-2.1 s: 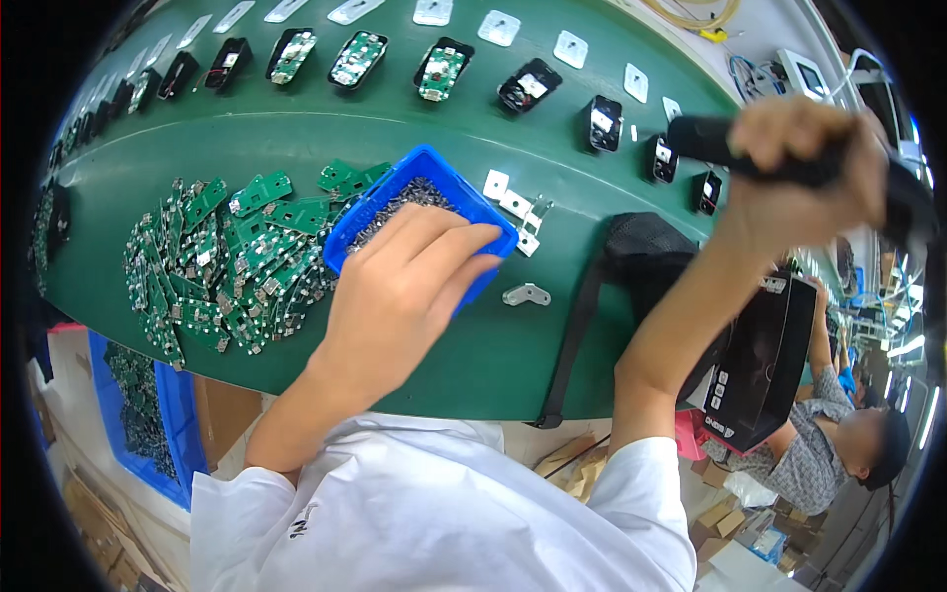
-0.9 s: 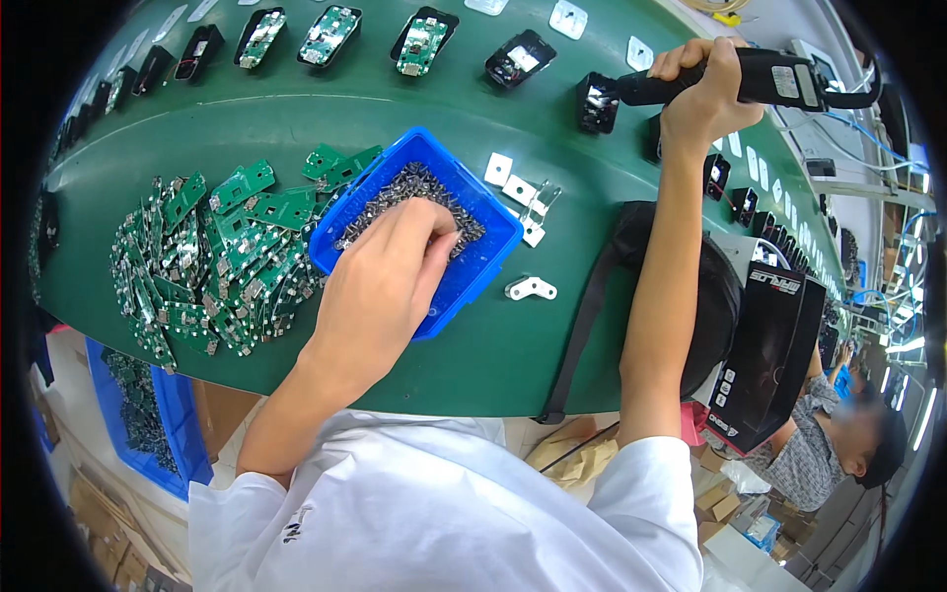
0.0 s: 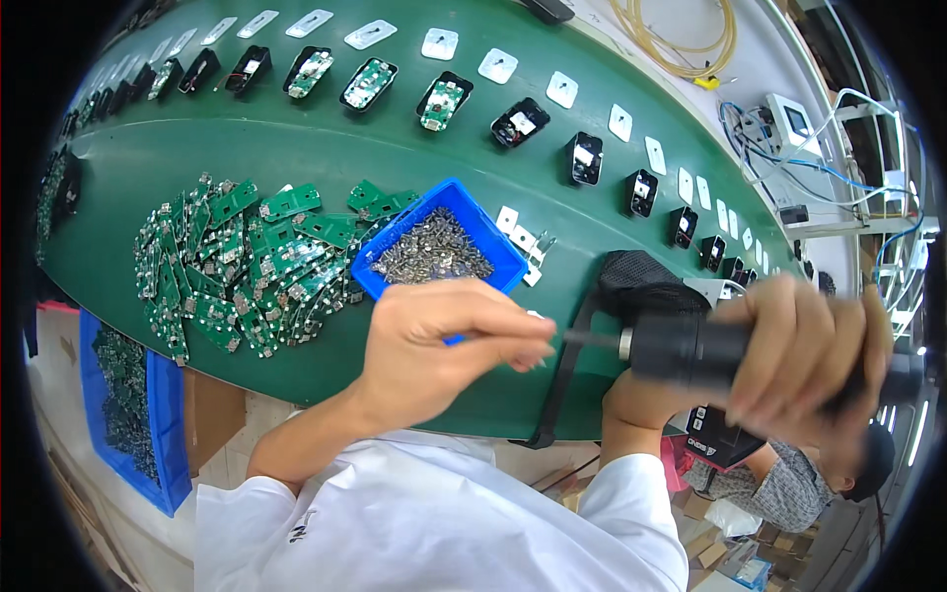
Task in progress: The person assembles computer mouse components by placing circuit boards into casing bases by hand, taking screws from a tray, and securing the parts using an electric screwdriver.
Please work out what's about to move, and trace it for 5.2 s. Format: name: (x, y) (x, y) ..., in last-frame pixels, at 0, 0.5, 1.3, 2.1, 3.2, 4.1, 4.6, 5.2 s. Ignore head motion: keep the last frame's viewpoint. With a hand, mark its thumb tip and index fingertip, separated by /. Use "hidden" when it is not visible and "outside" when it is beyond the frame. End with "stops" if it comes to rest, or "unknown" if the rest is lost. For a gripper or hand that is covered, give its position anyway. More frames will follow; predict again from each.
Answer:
black electric screwdriver: (740, 355) (732, 426) (729, 160) (724, 176) (707, 324) (705, 341) (727, 326) (751, 347)
left hand: (525, 348)/(542, 332) (556, 422)/(576, 391) (456, 285)/(459, 277) (450, 279)/(456, 267) (520, 334)/(550, 315) (528, 384)/(551, 355) (352, 207)/(361, 187) (506, 131)/(502, 134)
right hand: (854, 427)/(875, 374) (838, 500)/(860, 451) (734, 129)/(727, 130) (721, 143)/(708, 150) (851, 364)/(837, 324) (840, 338)/(863, 307) (884, 305)/(883, 301) (872, 371)/(864, 354)

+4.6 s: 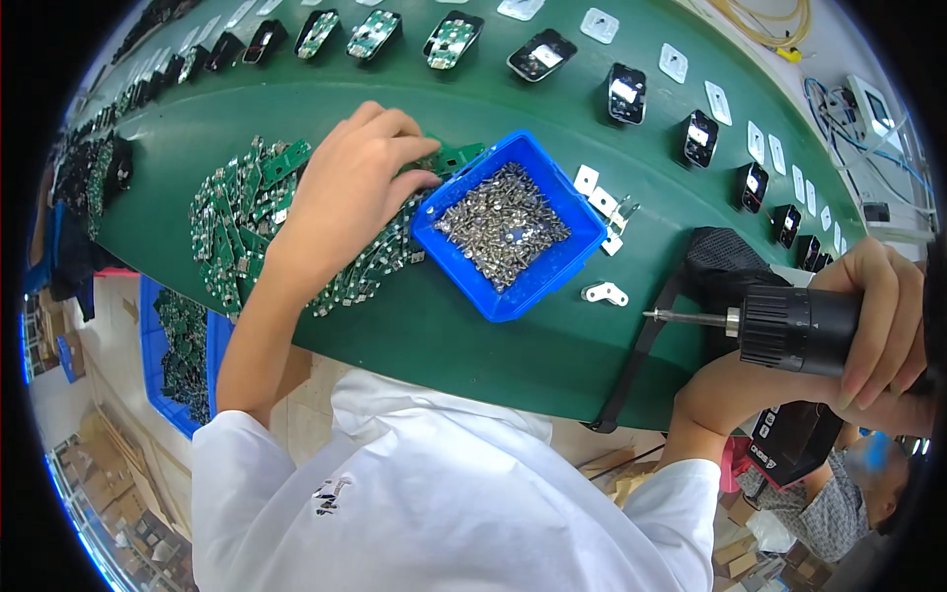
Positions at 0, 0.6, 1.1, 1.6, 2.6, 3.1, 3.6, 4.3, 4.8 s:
black electric screwdriver: (817, 330) (836, 359) (838, 387) (840, 371) (853, 369) (857, 364) (864, 364) (885, 291) (823, 145)
green circuit board: hidden (657, 84) (655, 89) (630, 91) stops
green circuit board: hidden hidden hidden hidden (463, 116) (548, 60) (656, 89) (686, 124) (660, 111)
left hand: (413, 162)/(422, 141) (581, 84)/(577, 87) (593, 84)/(585, 91) (409, 133)/(424, 117) (439, 114)/(419, 98) (538, 97)/(533, 42) (636, 98)/(653, 67) (635, 124)/(641, 99) (502, 252)/(507, 245)

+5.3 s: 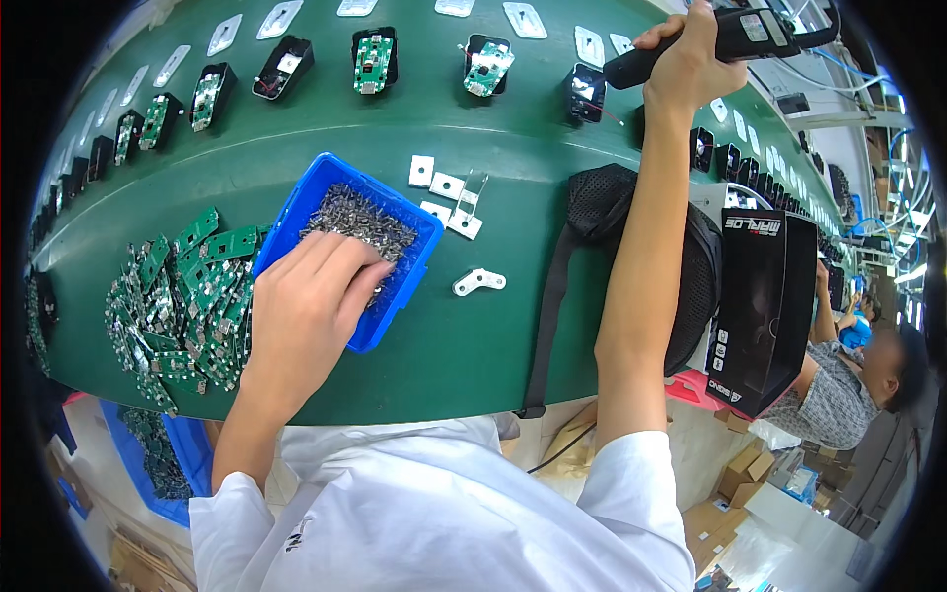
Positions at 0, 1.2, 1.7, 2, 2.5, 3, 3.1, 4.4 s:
black electric screwdriver: (698, 47) hidden (691, 48) (686, 41) (654, 16) (606, 24) (604, 22) (735, 33)

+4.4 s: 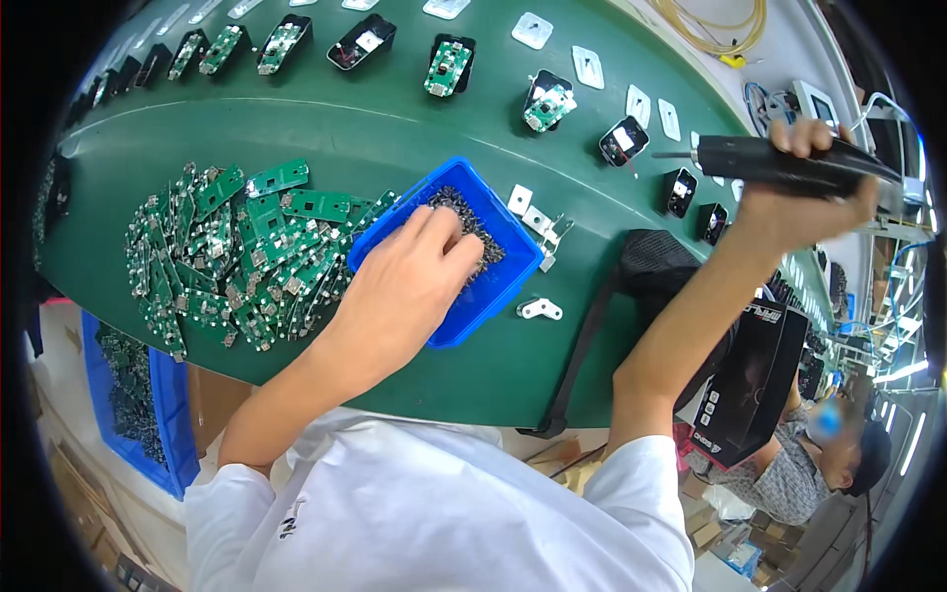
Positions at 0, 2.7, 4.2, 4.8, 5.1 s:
black electric screwdriver: (792, 166) (811, 356) (772, 162) (757, 155) (756, 163)
green circuit board: hidden (602, 156) (566, 107) stops
left hand: (457, 269)/(457, 264) (582, 156)/(582, 152) (430, 275)/(437, 266) (440, 267)/(441, 264) (445, 268)/(456, 255)
right hand: (869, 181)/(840, 123) (897, 442)/(905, 403) (793, 123)/(781, 123) (782, 121)/(765, 124) (783, 142)/(777, 141)

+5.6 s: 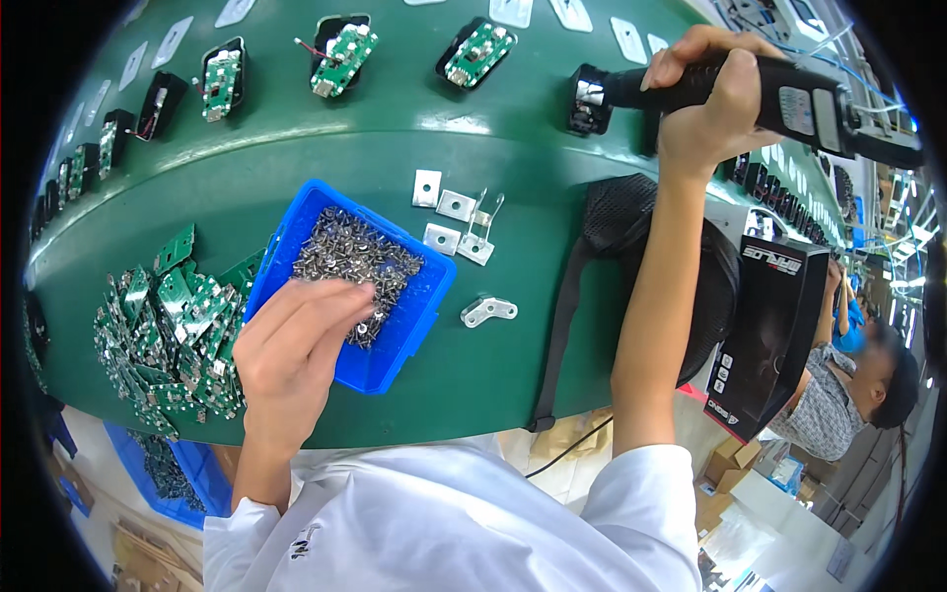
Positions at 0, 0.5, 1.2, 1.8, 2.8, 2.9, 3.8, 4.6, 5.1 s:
black electric screwdriver: (725, 86) (711, 27) (762, 436) (702, 501) (806, 89) (783, 74) (762, 74) (748, 113) (866, 224)
green circuit board: hidden hidden hidden hidden (317, 310) (340, 293) (367, 289) (350, 255) (468, 53)
left hand: (362, 316)/(365, 296) (362, 332)/(362, 312) (471, 467)/(463, 473) (509, 490)/(498, 464) (276, 298)/(283, 272) (302, 296)/(317, 271) (327, 283)/(334, 262) (316, 272)/(316, 230) (445, 39)/(455, 36)
right hand: (750, 51)/(729, 46) outside unknown

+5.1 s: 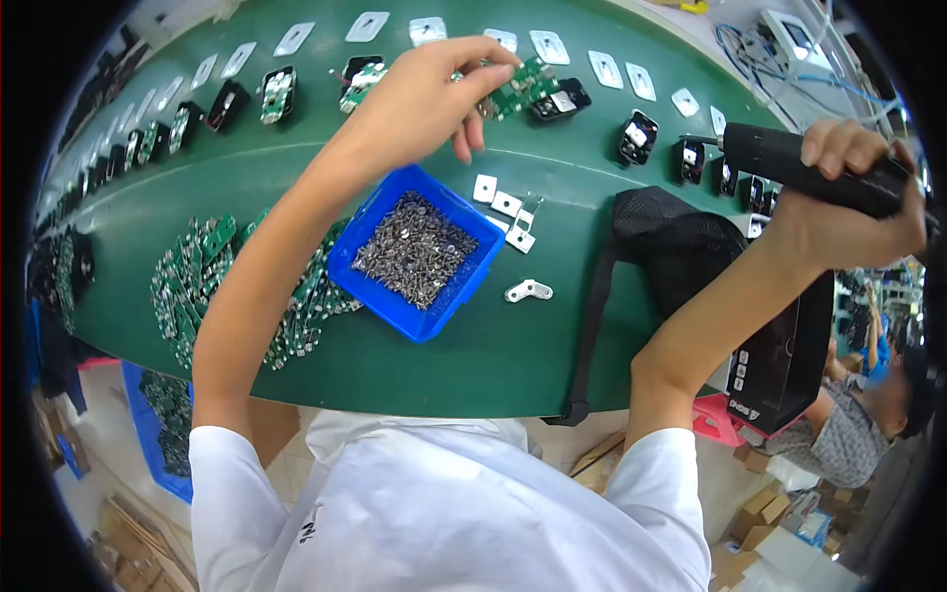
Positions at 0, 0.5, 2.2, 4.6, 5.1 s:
black electric screwdriver: (817, 169) (842, 232) hidden hidden hidden
green circuit board: (521, 89) (552, 64) (502, 96) stops
green circuit board: hidden hidden (275, 226) (587, 125) (587, 125)
left hand: (506, 79)/(512, 79) (533, 56)/(532, 64) (281, 210)/(280, 208) (390, 235)/(375, 223) (374, 218)/(343, 184)

